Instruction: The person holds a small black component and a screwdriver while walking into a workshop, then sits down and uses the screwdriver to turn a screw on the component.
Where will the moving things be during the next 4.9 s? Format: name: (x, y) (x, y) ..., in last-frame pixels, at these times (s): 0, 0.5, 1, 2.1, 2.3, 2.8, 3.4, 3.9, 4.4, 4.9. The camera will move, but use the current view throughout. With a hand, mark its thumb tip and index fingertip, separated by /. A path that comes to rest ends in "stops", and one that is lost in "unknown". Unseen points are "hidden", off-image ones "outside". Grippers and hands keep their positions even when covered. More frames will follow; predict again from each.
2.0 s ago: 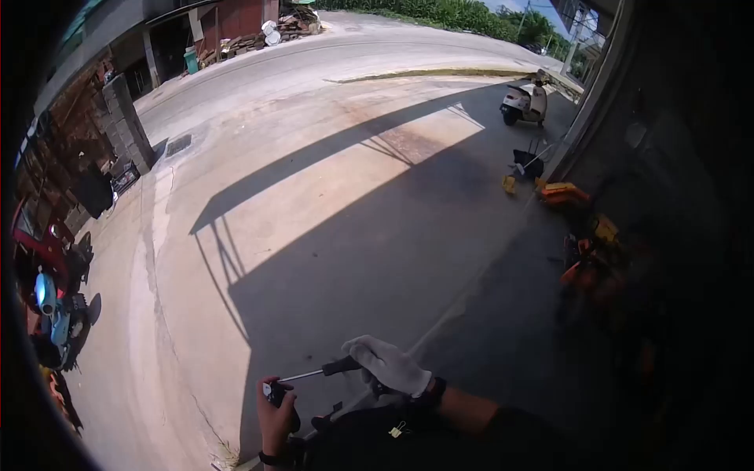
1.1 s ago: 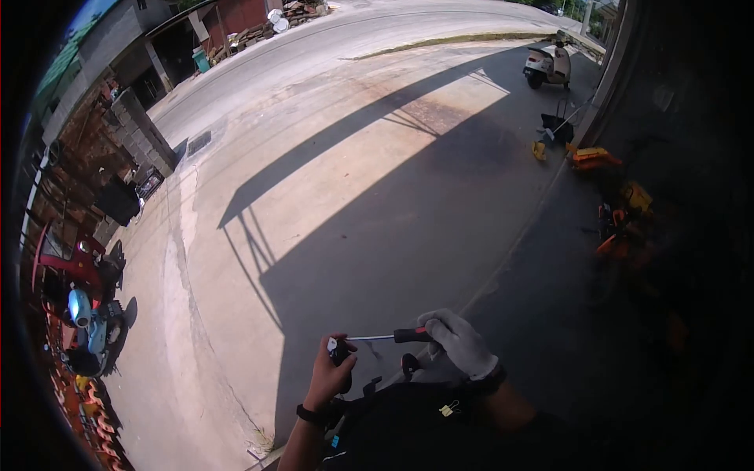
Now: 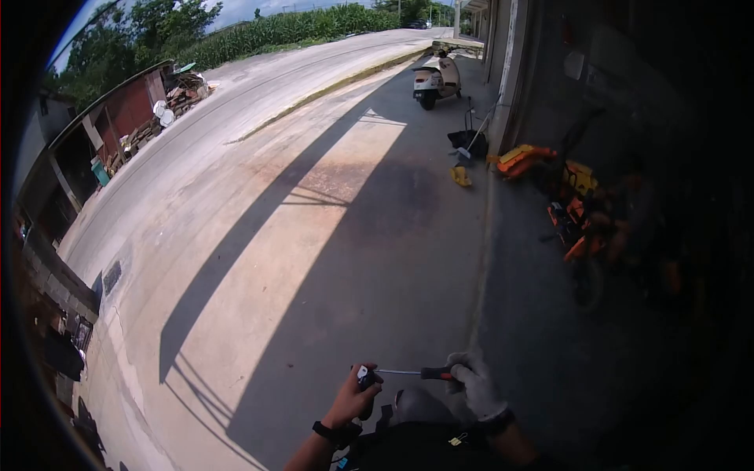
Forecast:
black and red screwdriver: (423, 373) (418, 248) (420, 182) (420, 112) (425, 111) (425, 95) (424, 87) (436, 82) (440, 81) (435, 74)
small black component: (366, 383) (375, 266) (389, 179) (399, 117) (404, 115) (408, 96) (408, 89) (421, 84) (428, 81) (426, 77)
left hand: (379, 386)/(375, 370) (370, 244)/(381, 252) (396, 179)/(395, 177) (404, 116)/(404, 117) (409, 115)/(407, 115) (412, 97)/(413, 96) (412, 90)/(412, 88) (424, 86)/(424, 84) (430, 82)/(431, 81) (427, 77)/(428, 77)
right hand: (457, 366)/(451, 361) (446, 238)/(439, 240) (438, 179)/(435, 181) (430, 110)/(429, 112) (435, 110)/(435, 110) (433, 95)/(435, 94) (432, 86)/(432, 87) (443, 81)/(444, 82) (446, 81)/(448, 80) (439, 73)/(442, 73)

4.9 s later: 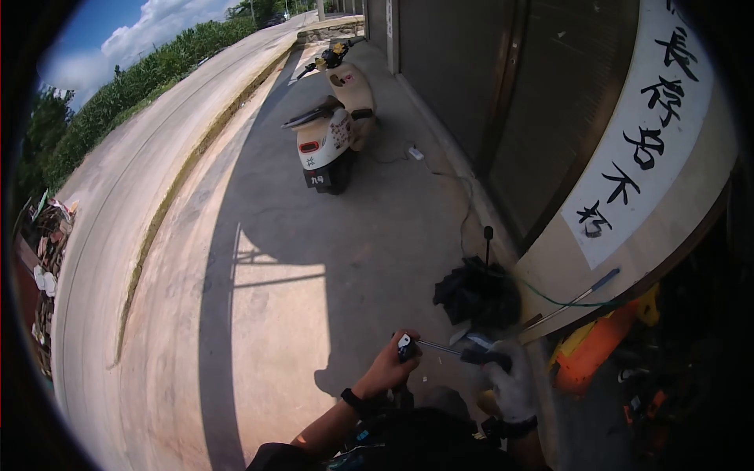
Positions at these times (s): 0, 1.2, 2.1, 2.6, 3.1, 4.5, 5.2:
black and red screwdriver: (464, 354) (470, 201) (426, 136) (417, 109) (430, 94) (423, 90) (421, 91)
small black component: (408, 350) (425, 208) (394, 142) (392, 116) (412, 102) (407, 101) (404, 99)
left hand: (418, 360)/(417, 339) (437, 213)/(432, 202) (401, 146)/(400, 138) (384, 103)/(394, 115) (396, 91)/(409, 102) (391, 91)/(403, 100) (387, 90)/(400, 99)
right hand: (493, 362)/(500, 346) (492, 199)/(489, 196) (443, 135)/(444, 134) (432, 105)/(430, 106) (442, 90)/(439, 91) (435, 87)/(432, 86) (433, 88)/(429, 87)

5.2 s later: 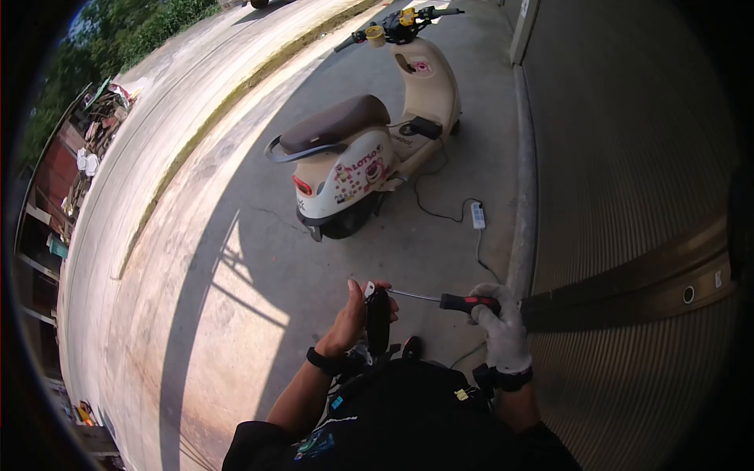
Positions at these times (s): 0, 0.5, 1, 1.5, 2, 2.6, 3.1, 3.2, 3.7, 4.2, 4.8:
black and red screwdriver: (443, 301) (445, 303) (440, 307) (436, 310) (434, 312) (436, 308) (448, 305) (455, 305) (473, 305) (439, 296) (364, 278)
small black component: (377, 318) (377, 317) (380, 315) (377, 312) (373, 310) (377, 310) (388, 308) (395, 305) (416, 302) (381, 296) (311, 257)
left hand: (348, 278)/(389, 287) (349, 276)/(389, 286) (355, 276)/(391, 284) (360, 279)/(386, 280) (361, 286)/(378, 280) (363, 281)/(383, 283) (377, 277)/(395, 279) (386, 274)/(401, 278) (411, 268)/(423, 276) (371, 263)/(391, 271) (309, 223)/(336, 244)
right hand: (479, 310)/(478, 292) (482, 308)/(480, 294) (479, 311)/(476, 296) (476, 304)/(473, 300) (468, 314)/(466, 307) (477, 307)/(474, 296) (486, 302)/(481, 296) (489, 305)/(486, 296) (510, 302)/(504, 296) (474, 297)/(470, 288) (391, 288)/(398, 276)

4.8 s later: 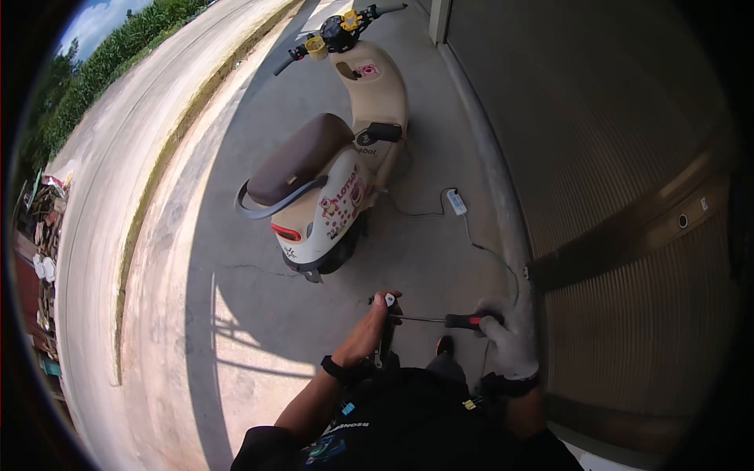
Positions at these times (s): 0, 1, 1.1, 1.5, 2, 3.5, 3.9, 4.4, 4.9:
black and red screwdriver: (449, 320) (500, 428) (497, 442) outside outside outside outside outside outside
small black component: (388, 325) (463, 396) (468, 409) (482, 452) (514, 445) outside outside outside outside
left hand: (376, 292)/(400, 298) (488, 371)/(487, 380) (495, 387)/(489, 395) (514, 438)/(501, 443) (547, 434)/(526, 446) outside outside outside outside
right hand: (483, 319)/(481, 305) (517, 448)/(523, 438) (516, 460)/(518, 450) outside outside outside outside outside outside

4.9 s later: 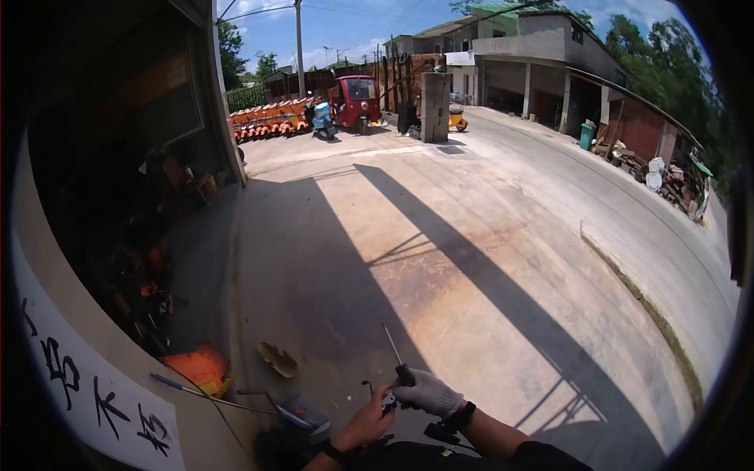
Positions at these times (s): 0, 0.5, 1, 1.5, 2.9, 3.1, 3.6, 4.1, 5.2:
black and red screwdriver: (402, 367) (355, 327) (345, 261) (347, 238) (271, 207) (276, 194) (277, 175) (256, 170) (243, 157)
small black component: (388, 403) (346, 359) (344, 290) (348, 260) (274, 218) (278, 205) (272, 195) (253, 178) (236, 167)
left hand: (396, 413)/(388, 387) (352, 366)/(345, 349) (350, 295)/(344, 289) (353, 263)/(344, 257) (273, 213)/(274, 212) (276, 203)/(278, 202) (269, 192)/(271, 192) (248, 175)/(252, 174) (228, 168)/(233, 165)
right hand: (394, 392)/(395, 392) (347, 347)/(351, 350) (344, 274)/(349, 279) (345, 249)/(350, 255) (273, 209)/(275, 206) (279, 197)/(280, 195) (275, 178)/(277, 181) (255, 173)/(257, 177) (249, 153)/(248, 154)

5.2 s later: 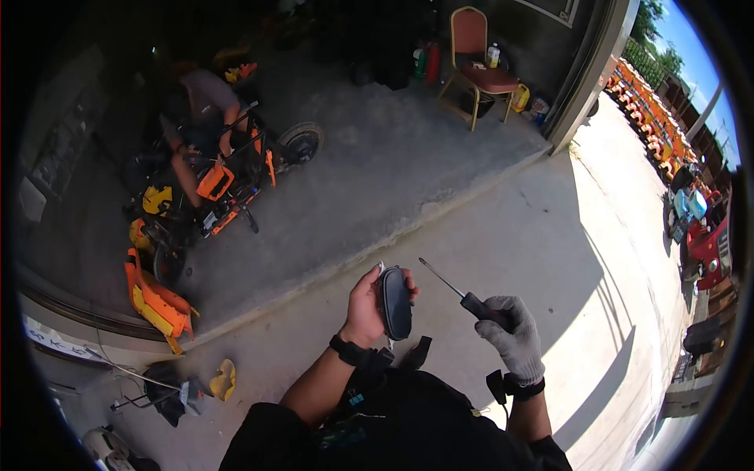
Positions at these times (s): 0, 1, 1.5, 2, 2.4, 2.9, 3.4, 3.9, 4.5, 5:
black and red screwdriver: (467, 299) (476, 156) (471, 134) (502, 105) (528, 94) (536, 97) (513, 78) (485, 21) (470, 14) (492, 13)
small black component: (395, 303) (432, 165) (430, 145) (468, 115) (496, 105) (507, 107) (483, 103) (457, 49) (445, 37) (473, 32)
left hand: (374, 266)/(408, 272) (414, 140)/(440, 149) (412, 125)/(436, 132) (450, 96)/(468, 106) (482, 87)/(494, 98) (495, 88)/(507, 102) (479, 89)/(485, 100) (453, 36)/(459, 47) (436, 26)/(443, 34) (464, 20)/(470, 29)
right hand: (480, 328)/(488, 308) (503, 158)/(503, 157) (496, 134)/(495, 133) (522, 104)/(520, 105) (545, 92)/(540, 94) (553, 93)/(548, 99) (528, 72)/(524, 80) (500, 16)/(496, 22) (482, 11)/(479, 14) (503, 13)/(500, 12)

